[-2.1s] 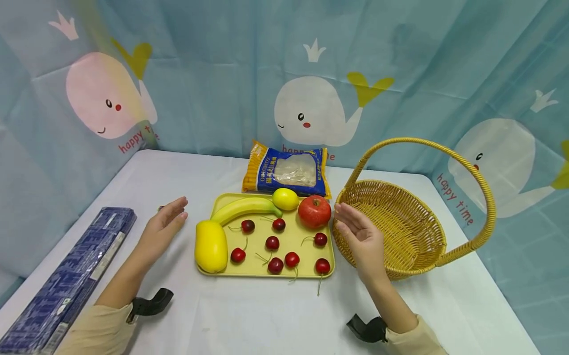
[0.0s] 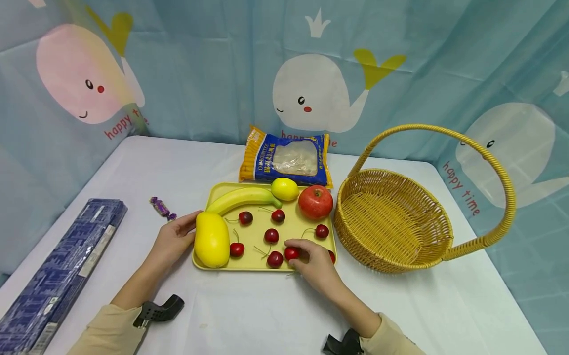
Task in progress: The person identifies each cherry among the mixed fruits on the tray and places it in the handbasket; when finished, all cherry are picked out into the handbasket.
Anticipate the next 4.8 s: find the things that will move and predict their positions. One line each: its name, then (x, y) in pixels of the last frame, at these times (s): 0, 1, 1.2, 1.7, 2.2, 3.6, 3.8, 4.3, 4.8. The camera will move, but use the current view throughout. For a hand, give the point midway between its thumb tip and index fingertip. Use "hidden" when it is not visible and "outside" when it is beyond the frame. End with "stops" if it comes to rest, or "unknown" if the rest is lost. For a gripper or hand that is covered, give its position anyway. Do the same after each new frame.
bright red cherry: (292, 253) (307, 234) (329, 222) (397, 216) (393, 220) (387, 236) stops
right hand: (281, 255) (296, 234) (321, 219) (389, 213) (384, 218) (316, 256) (315, 259) (312, 264) (311, 255)

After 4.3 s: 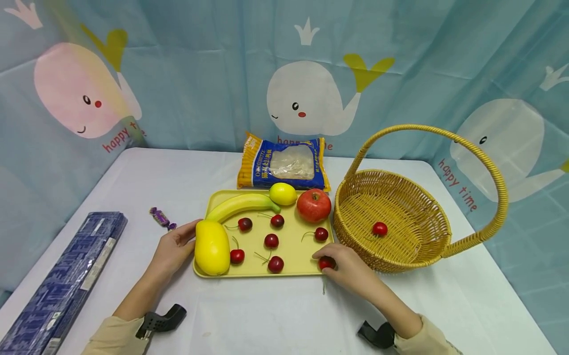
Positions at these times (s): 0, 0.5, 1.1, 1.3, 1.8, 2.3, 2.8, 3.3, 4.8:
dark red cherry: (326, 263) (321, 255) (380, 219) (387, 222) (384, 225) (381, 225) (384, 232) (387, 240) (387, 240)
right hand: (313, 267) (311, 258) (373, 217) (380, 220) (376, 222) (377, 222) (365, 212) (283, 243) (275, 257)

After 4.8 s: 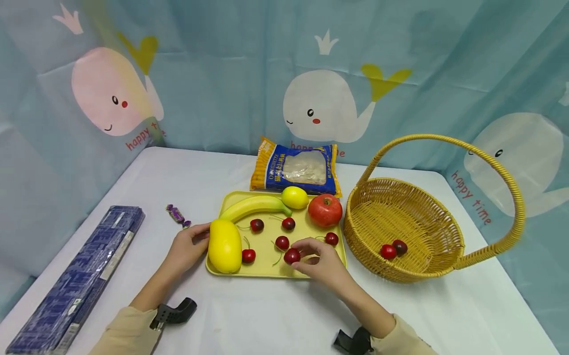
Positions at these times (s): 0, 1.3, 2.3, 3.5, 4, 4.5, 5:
dark red cherry: (292, 256) (382, 226) (390, 224) stops
dark red cherry: (332, 239) (332, 239) (332, 239) (323, 244) (319, 247) (333, 232) (381, 219)
right hand: (286, 258) (379, 226) (338, 225) (314, 246) (310, 249) (324, 233) (374, 219)

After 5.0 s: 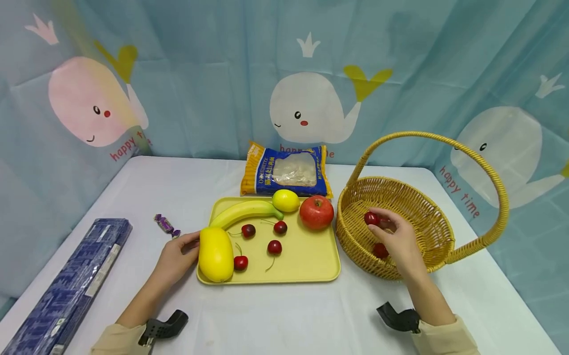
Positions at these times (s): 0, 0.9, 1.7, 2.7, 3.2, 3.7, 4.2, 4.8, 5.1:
dark red cherry: (372, 218) (368, 240) stops
dark red cherry: (275, 248) (275, 248) (275, 248) (276, 248) (315, 220) (384, 219) (388, 224) (384, 230) (382, 234)
right hand: (365, 218) (369, 220) (286, 228) (265, 250) (306, 220) (378, 217) (382, 220) (366, 212) (324, 214)

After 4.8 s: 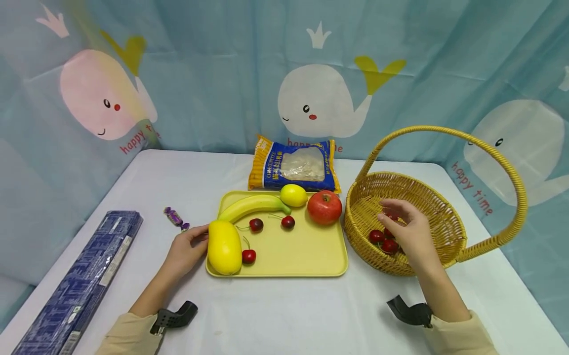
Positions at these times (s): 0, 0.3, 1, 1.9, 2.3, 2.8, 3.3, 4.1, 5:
dark red cherry: (288, 223) (288, 223) (285, 224) (286, 225) (339, 206) (384, 212) (374, 219) stops
right hand: (375, 208) (332, 210) (277, 224) (278, 225) (331, 206) (380, 210) (382, 208) (278, 226) (239, 262)

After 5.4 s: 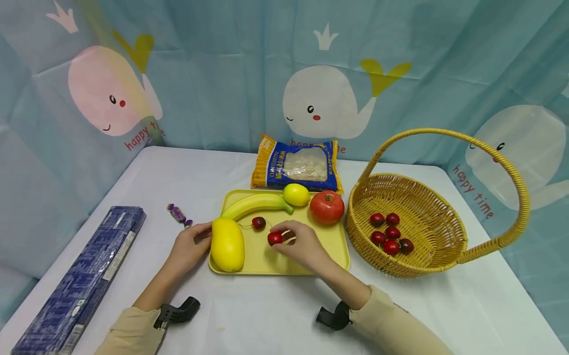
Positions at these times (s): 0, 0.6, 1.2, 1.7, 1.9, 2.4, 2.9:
bright red cherry: (275, 239) (370, 210) (362, 224) hidden hidden hidden hidden
dark red cherry: (259, 224) (259, 224) (259, 224) (259, 224) (259, 224) (257, 222) (267, 214)
right hand: (267, 240) (362, 209) (364, 212) (317, 205) (272, 213) (242, 224) (253, 215)

